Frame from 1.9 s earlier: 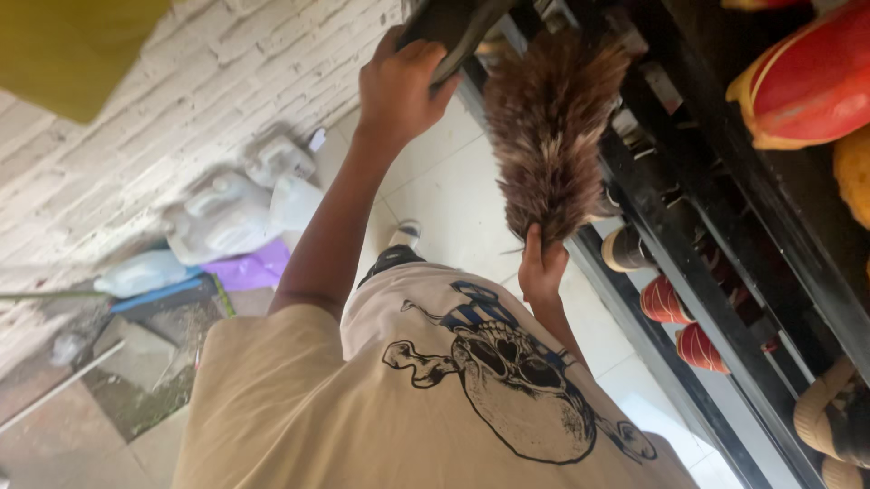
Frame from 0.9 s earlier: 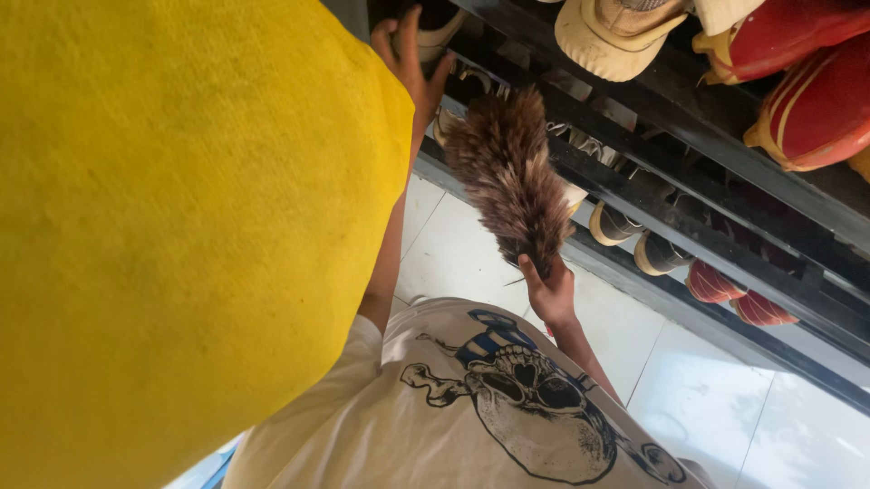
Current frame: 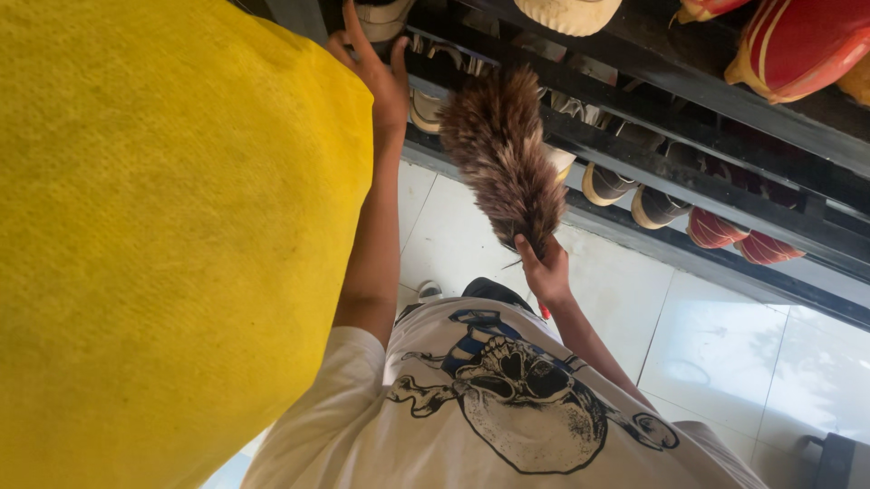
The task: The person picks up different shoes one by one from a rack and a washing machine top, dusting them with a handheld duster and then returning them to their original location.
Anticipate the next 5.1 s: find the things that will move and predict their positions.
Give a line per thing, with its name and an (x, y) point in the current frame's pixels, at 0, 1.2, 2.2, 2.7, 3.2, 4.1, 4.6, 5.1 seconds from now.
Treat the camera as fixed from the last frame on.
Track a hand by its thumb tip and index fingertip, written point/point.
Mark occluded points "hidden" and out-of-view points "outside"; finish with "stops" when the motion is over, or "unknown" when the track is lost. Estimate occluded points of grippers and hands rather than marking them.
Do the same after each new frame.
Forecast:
brown feather duster with red handle: (507, 163) (616, 298) outside outside outside outside outside outside
left hand: (402, 37)/(344, 5) (605, 383)/(596, 389) outside outside outside outside outside outside
right hand: (518, 237)/(522, 244) (573, 393)/(583, 379) outside outside outside outside outside outside

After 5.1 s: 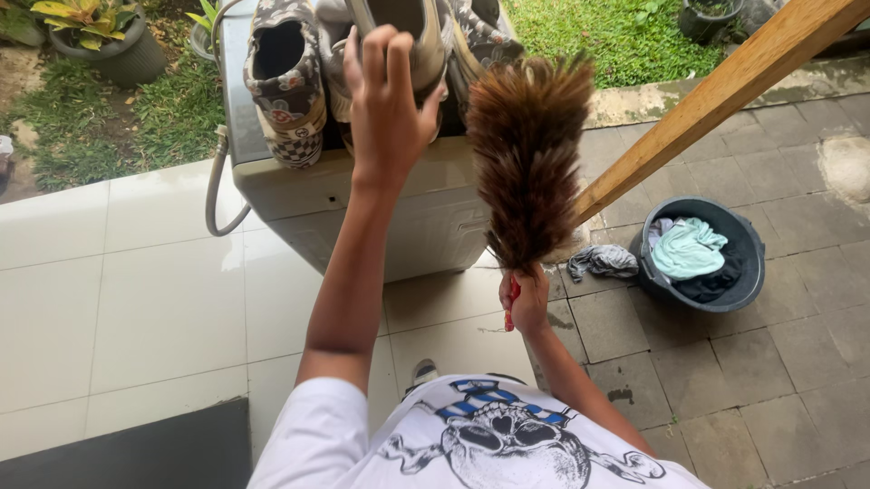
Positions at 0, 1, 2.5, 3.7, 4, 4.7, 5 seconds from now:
brown feather duster with red handle: (527, 166) (403, 424) outside outside outside outside outside
olive slip-on shoe: (408, 38) outside outside outside outside outside outside
left hand: (444, 82)/(412, 42) outside outside outside outside outside outside
right hand: (519, 270)/(511, 270) outside/(435, 487) outside outside outside outside outside

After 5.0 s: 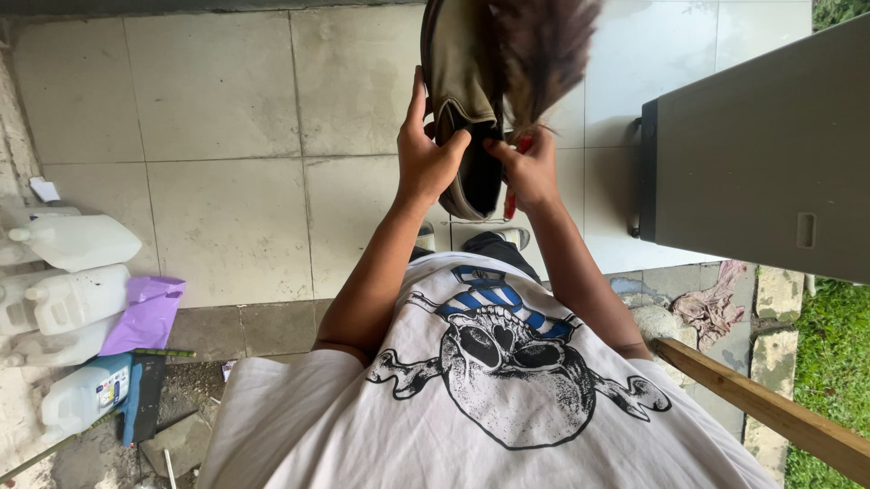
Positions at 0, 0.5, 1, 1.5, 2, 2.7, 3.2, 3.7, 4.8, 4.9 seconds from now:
brown feather duster with red handle: (541, 54) (568, 54) (567, 68) (540, 85) (531, 87) (493, 114) (510, 78) (481, 94) (426, 144) (440, 151)
olive slip-on shoe: (465, 102) (479, 102) (464, 104) (468, 123) (442, 140) (397, 113) (427, 117) (404, 118) (340, 118) (348, 120)
left hand: (462, 132)/(420, 66) (483, 117)/(486, 85) (452, 109)/(455, 93) (438, 107)/(438, 100) (414, 104)/(417, 102) (413, 116)/(412, 108) (397, 128)/(389, 111) (370, 124)/(367, 124) (368, 136)/(368, 118) (367, 134)/(370, 119)
right hand: (488, 140)/(509, 140) (511, 132)/(523, 126) (548, 157)/(536, 168) (560, 175)/(557, 198) (549, 163)/(548, 181) (520, 189)/(523, 177) (512, 179)/(512, 188) (523, 169)/(514, 175) (474, 175)/(484, 179) (492, 175)/(503, 181)

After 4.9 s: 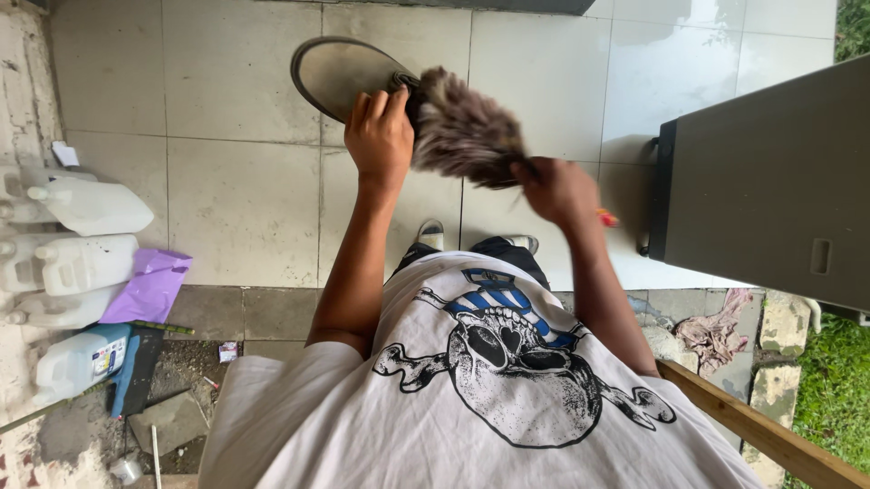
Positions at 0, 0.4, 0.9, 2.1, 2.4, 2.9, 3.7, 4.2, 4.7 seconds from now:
brown feather duster with red handle: (465, 133) (602, 91) (536, 114) (545, 48) (545, 51) (477, 68) (611, 52) (627, 63) (632, 47)
olive slip-on shoe: (378, 86) (411, 103) (392, 101) (434, 72) (445, 71) (441, 119) (472, 68) (458, 77) (423, 91)
left hand: (395, 103)/(401, 88) (406, 105)/(409, 91) (404, 103)/(408, 87) (482, 117)/(477, 100) (411, 93)/(420, 49) (406, 77)/(444, 72) (488, 118)/(435, 37) (472, 116)/(460, 31) (423, 115)/(432, 52)
right hand: (514, 166)/(523, 175) (656, 159)/(666, 170) (599, 163)/(609, 181) (505, 151)/(510, 132) (495, 161)/(502, 141) (537, 147)/(542, 150) (597, 144)/(592, 146) (618, 150)/(611, 157) (616, 145)/(611, 143)

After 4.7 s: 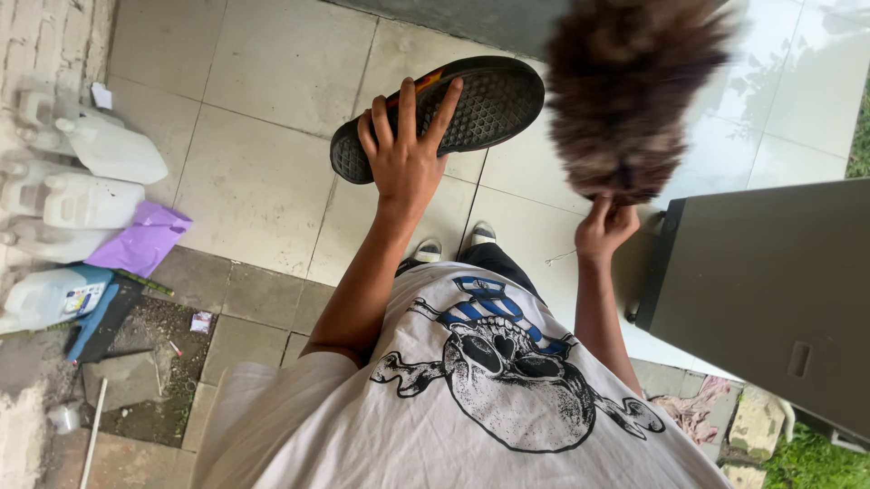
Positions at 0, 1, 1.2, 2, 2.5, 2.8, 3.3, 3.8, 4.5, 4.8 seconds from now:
brown feather duster with red handle: (628, 102) (442, 136) (448, 102) (350, 221) (288, 122) (224, 146) (211, 214) (112, 139) outside outside
olive slip-on shoe: (440, 117) (359, 175) (351, 208) (207, 238) (162, 284) (142, 314) (69, 343) (24, 291) outside (3, 10)
left hand: (436, 139)/(456, 83) (301, 180)/(361, 132) (289, 219)/(345, 170) (180, 269)/(219, 221) (120, 302)/(133, 264) (118, 326)/(116, 307) (89, 316)/(74, 306) (21, 241)/(2, 251) outside outside/(9, 4)
right hand: (609, 187)/(604, 184) (498, 183)/(506, 190) (500, 163)/(497, 162) (423, 197)/(433, 187) (359, 159)/(388, 169) (311, 159)/(324, 156) (282, 174)/(292, 167) (227, 143)/(237, 139) (193, 14)/(209, 54) (115, 87)/(130, 49)

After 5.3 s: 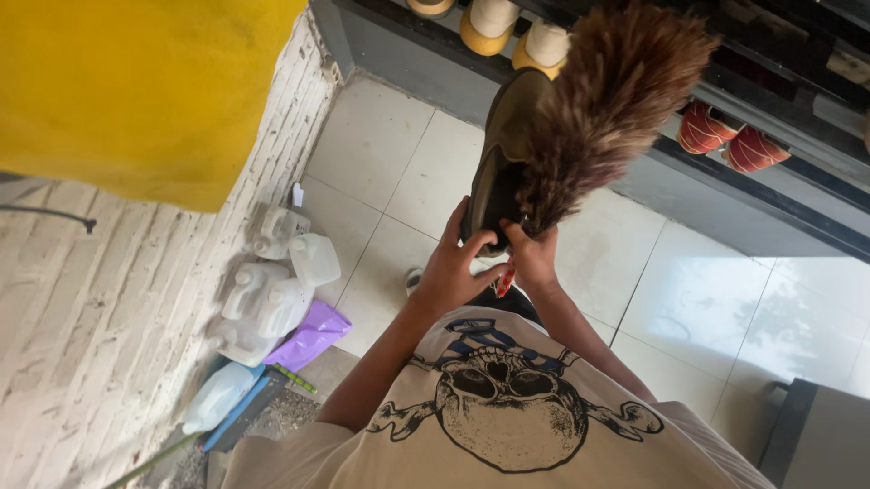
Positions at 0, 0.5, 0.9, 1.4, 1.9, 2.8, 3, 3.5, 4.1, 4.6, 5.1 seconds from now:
brown feather duster with red handle: (605, 115) (564, 96) (503, 89) (464, 96) (448, 105) (455, 112) (452, 111) (451, 117) (506, 90) (518, 91) (505, 96)
olive slip-on shoe: (506, 160) (460, 85) outside outside outside outside outside outside outside stops
left hand: (507, 269)/(495, 237) (461, 189)/(439, 168) (430, 75)/(408, 39) (404, 26)/outside (382, 10)/outside outside outside outside outside outside outside
right hand: (506, 221)/(510, 204) (503, 197)/(505, 186) (476, 191)/(487, 180) (465, 191)/(470, 180) (460, 196)/(465, 192) (467, 198)/(472, 199) (465, 198)/(469, 199) (468, 201)/(472, 201) (487, 187)/(491, 192) (487, 184)/(484, 189) (485, 192)/(491, 201)

